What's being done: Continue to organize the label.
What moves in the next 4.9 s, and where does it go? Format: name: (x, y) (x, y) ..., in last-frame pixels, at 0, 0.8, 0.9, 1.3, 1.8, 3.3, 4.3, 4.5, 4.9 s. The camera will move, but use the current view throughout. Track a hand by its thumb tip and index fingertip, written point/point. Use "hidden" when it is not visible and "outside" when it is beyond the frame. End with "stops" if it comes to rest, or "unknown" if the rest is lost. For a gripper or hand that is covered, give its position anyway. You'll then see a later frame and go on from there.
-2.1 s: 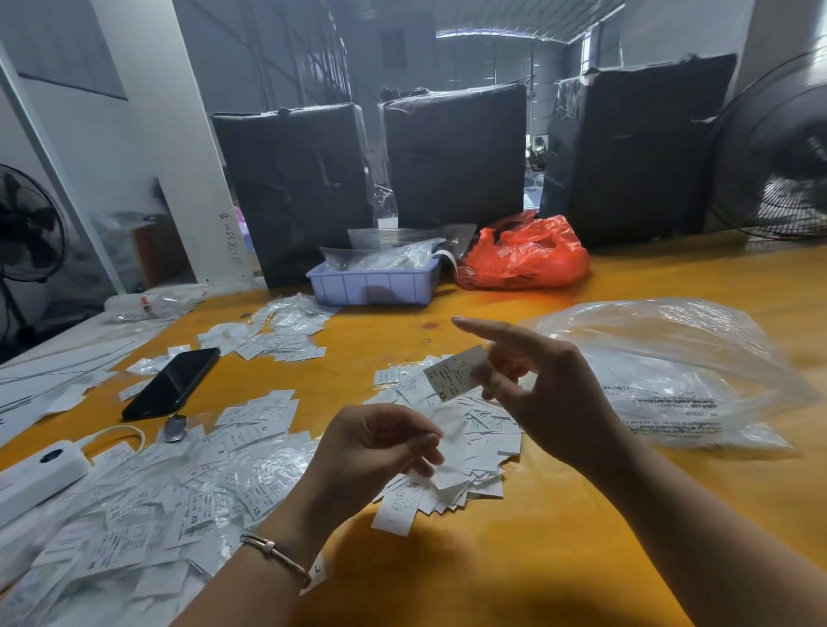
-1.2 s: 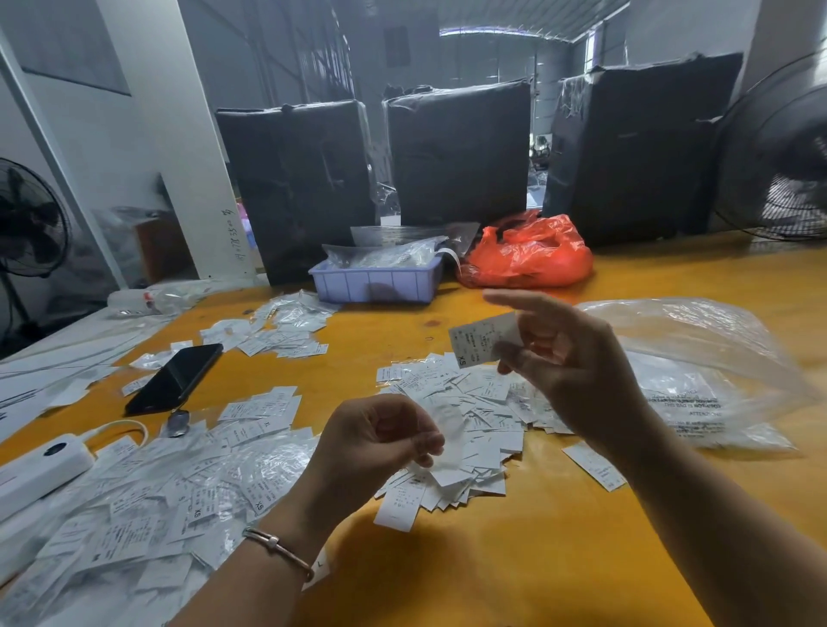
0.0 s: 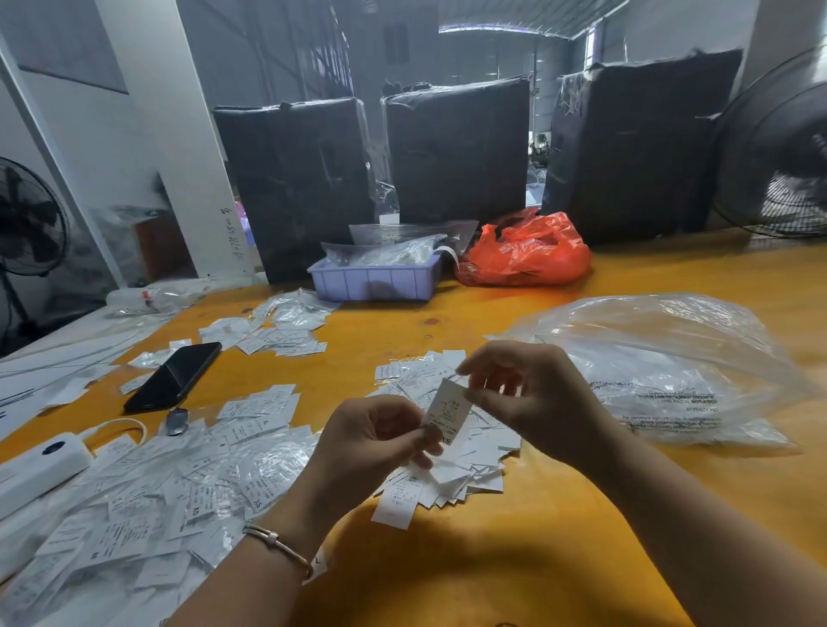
white printed label: (448, 410) (433, 426) (430, 433) (415, 460) hidden hidden hidden hidden hidden
white printed label: hidden hidden hidden hidden hidden hidden (443, 415) (437, 399) (453, 380)
small clear plastic pouch: (438, 441) (428, 444) (425, 446) (415, 457) (327, 461) hidden hidden hidden hidden
left hand: (437, 432)/(439, 431) (439, 427)/(438, 428) (439, 428)/(438, 429) (434, 430)/(432, 421) (318, 410)/(313, 433) (406, 420)/(423, 413) (424, 417)/(441, 397) (429, 407)/(397, 327) (432, 419)/(425, 383)
right hand: (466, 391)/(457, 376) (452, 405)/(444, 394) (450, 413)/(437, 404) (456, 405)/(446, 409) (584, 380)/(589, 374) (599, 338)/(604, 336) (441, 398)/(437, 425) (455, 399)/(454, 410) (460, 382)/(469, 386)

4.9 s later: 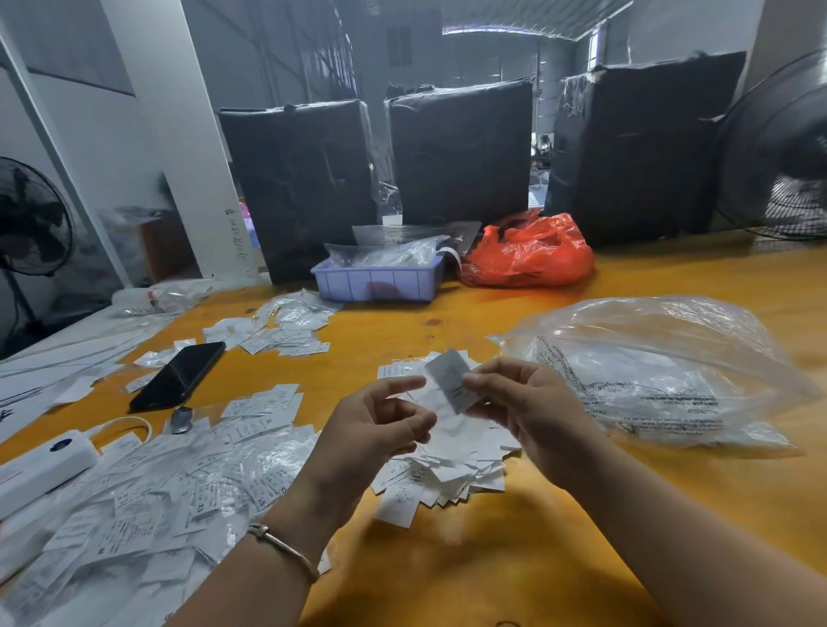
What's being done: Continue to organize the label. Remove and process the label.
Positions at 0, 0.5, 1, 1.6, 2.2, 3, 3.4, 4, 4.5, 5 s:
white printed label: (455, 380) (466, 385) (454, 374) (501, 345) (461, 377) (461, 379) (451, 393) (469, 407) (472, 412) (495, 379)
small clear plastic pouch: (433, 403) (451, 422) (434, 397) (443, 411) (452, 431) (452, 436) (455, 437) (458, 439) (455, 443) (451, 426)
left hand: (434, 418)/(427, 382) (446, 432)/(452, 433) (431, 405)/(440, 402) (434, 422)/(450, 406) (446, 421)/(451, 420) (448, 427)/(450, 418) (448, 428)/(450, 420) (454, 435)/(459, 426) (448, 432)/(455, 433) (439, 425)/(443, 423)
right hand: (462, 382)/(471, 386) (453, 382)/(457, 406) (460, 378)/(451, 384) (501, 356)/(496, 329) (450, 403)/(452, 406) (457, 394)/(463, 380) (461, 391)/(462, 387) (481, 401)/(470, 399) (481, 413)/(470, 412) (509, 369)/(472, 344)

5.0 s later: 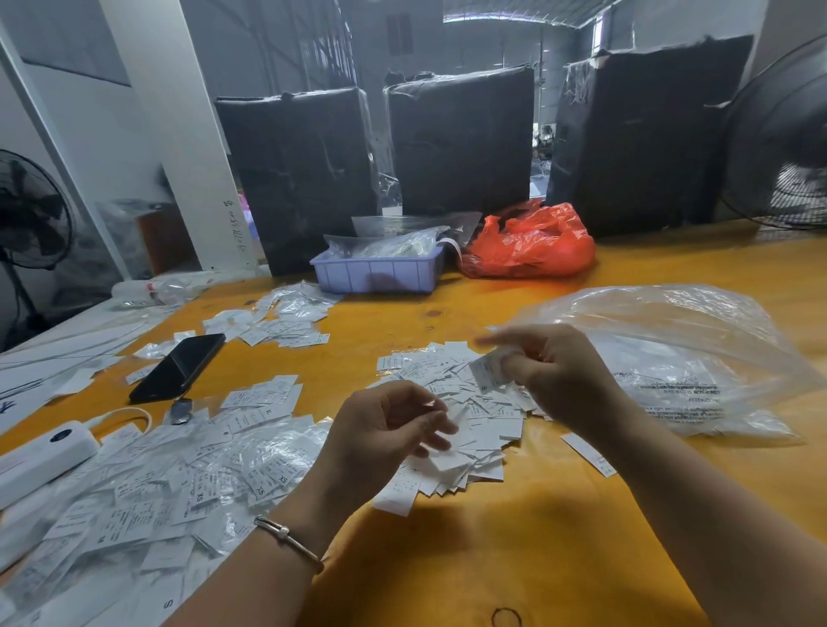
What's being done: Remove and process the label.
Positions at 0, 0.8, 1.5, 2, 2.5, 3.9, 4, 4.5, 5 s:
white printed label: (494, 368) (479, 383) (455, 382) (473, 404) (451, 408) hidden hidden hidden hidden
small clear plastic pouch: (450, 415) (456, 425) (460, 422) (457, 434) (448, 435) (335, 453) hidden hidden hidden
left hand: (437, 414)/(441, 412) (444, 422)/(443, 420) (449, 424)/(449, 418) (448, 426)/(448, 420) (442, 417)/(446, 417) (310, 427)/(320, 434) (324, 423)/(340, 428) (450, 445)/(443, 418) (423, 423)/(425, 423)
right hand: (508, 358)/(471, 333) (475, 369)/(466, 370) (466, 372)/(462, 367) (483, 383)/(462, 386) (464, 383)/(452, 378) (599, 371)/(597, 361) (597, 373)/(600, 368) (604, 370)/(603, 366) (588, 340)/(578, 350)

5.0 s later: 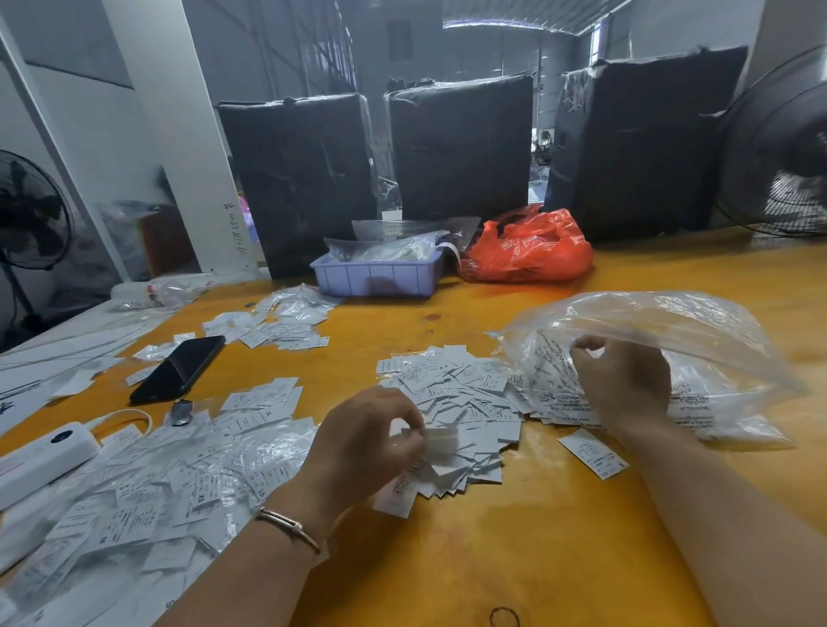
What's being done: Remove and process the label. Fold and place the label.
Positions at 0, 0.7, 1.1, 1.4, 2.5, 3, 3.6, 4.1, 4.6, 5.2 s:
white printed label: (437, 441) (458, 399) (463, 422) (445, 407) (483, 359) (453, 379) (477, 318) (347, 597) stops
small clear plastic pouch: hidden hidden hidden hidden (419, 392) (439, 430) (446, 421) (419, 425) (405, 403) (415, 397)
left hand: (422, 426)/(424, 426) (436, 405)/(446, 400) (433, 430)/(444, 422) (421, 413)/(431, 411) (425, 404)/(406, 365) (445, 413)/(423, 351) (449, 421)/(441, 419) (433, 428)/(427, 429) (409, 395)/(403, 402) (416, 395)/(414, 400)
right hand: (584, 345)/(575, 355) (466, 402)/(449, 387) (464, 389)/(448, 388) (470, 387)/(465, 351) (484, 365)/(486, 335) (448, 401)/(449, 404) (483, 345)/(471, 327) (507, 390)/(500, 388) (425, 441)/(424, 413) (486, 372)/(487, 370)

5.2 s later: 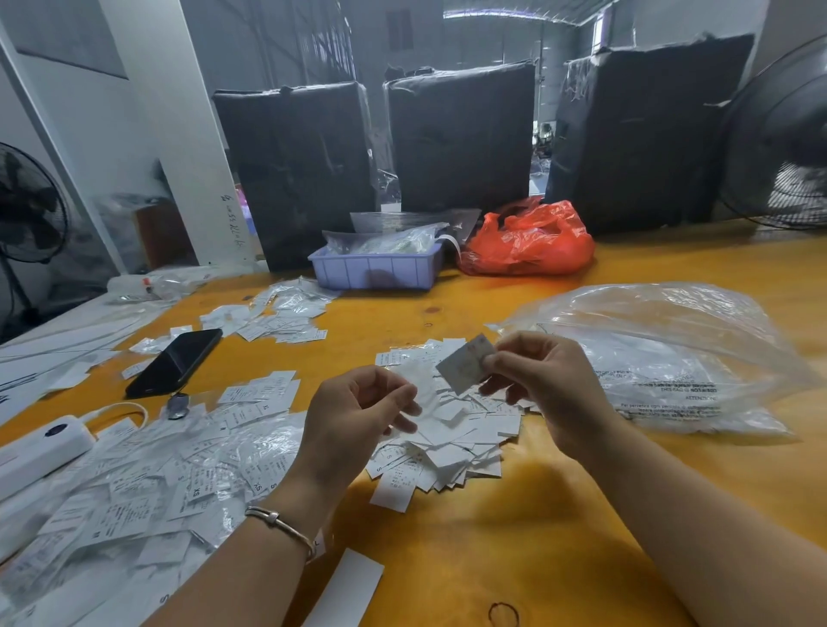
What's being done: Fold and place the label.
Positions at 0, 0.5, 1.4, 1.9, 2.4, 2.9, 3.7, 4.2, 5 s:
white printed label: (467, 363) (494, 339) (457, 379) (475, 389) (476, 369) (473, 376) (451, 388) (441, 402) (423, 435)
small clear plastic pouch: (413, 390) (425, 395) (446, 420) (447, 422) (445, 418) (442, 412) (441, 429) (436, 428) (421, 436)
left hand: (414, 388)/(412, 393) (436, 403)/(423, 398) (448, 416)/(441, 413) (446, 414)/(439, 414) (447, 417)/(437, 415) (446, 412)/(437, 411) (445, 408)/(442, 412) (446, 406)/(445, 412) (444, 409)/(438, 411)
right hand: (485, 365)/(486, 363) (497, 331)/(506, 334) (451, 376)/(443, 377) (465, 385)/(458, 391) (469, 363)/(467, 365) (465, 369)/(460, 371) (465, 376)/(457, 361) (456, 383)/(447, 366) (442, 413)/(440, 403)

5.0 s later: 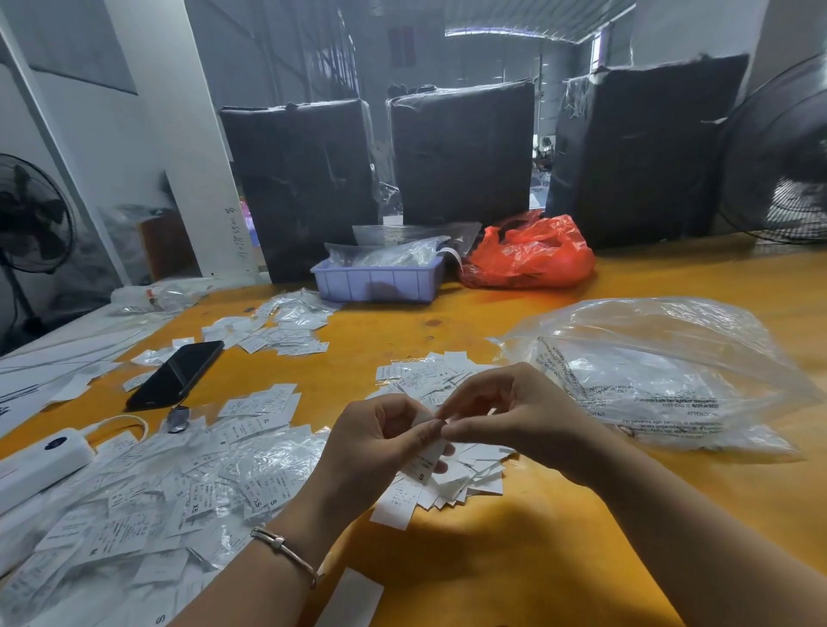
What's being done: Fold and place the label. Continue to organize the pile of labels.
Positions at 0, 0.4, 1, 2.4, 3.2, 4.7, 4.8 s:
white printed label: (424, 451) (424, 453) (368, 419) hidden hidden hidden hidden
white printed label: hidden hidden hidden (440, 453) (437, 419) hidden hidden
small clear plastic pouch: (423, 452) (424, 453) (369, 420) hidden hidden hidden hidden
small clear plastic pouch: hidden hidden hidden hidden (537, 366) (428, 405) (427, 412)
left hand: (445, 425)/(439, 427) (442, 419)/(438, 413) (363, 387)/(370, 389) (427, 439)/(431, 441) (421, 426)/(423, 429) (431, 415)/(415, 356) (434, 419)/(422, 356)
right hand: (443, 429)/(442, 418) (447, 424)/(449, 420) (543, 380)/(526, 386) (596, 373)/(584, 370) (550, 351)/(546, 356) (447, 396)/(440, 418) (434, 411)/(434, 435)

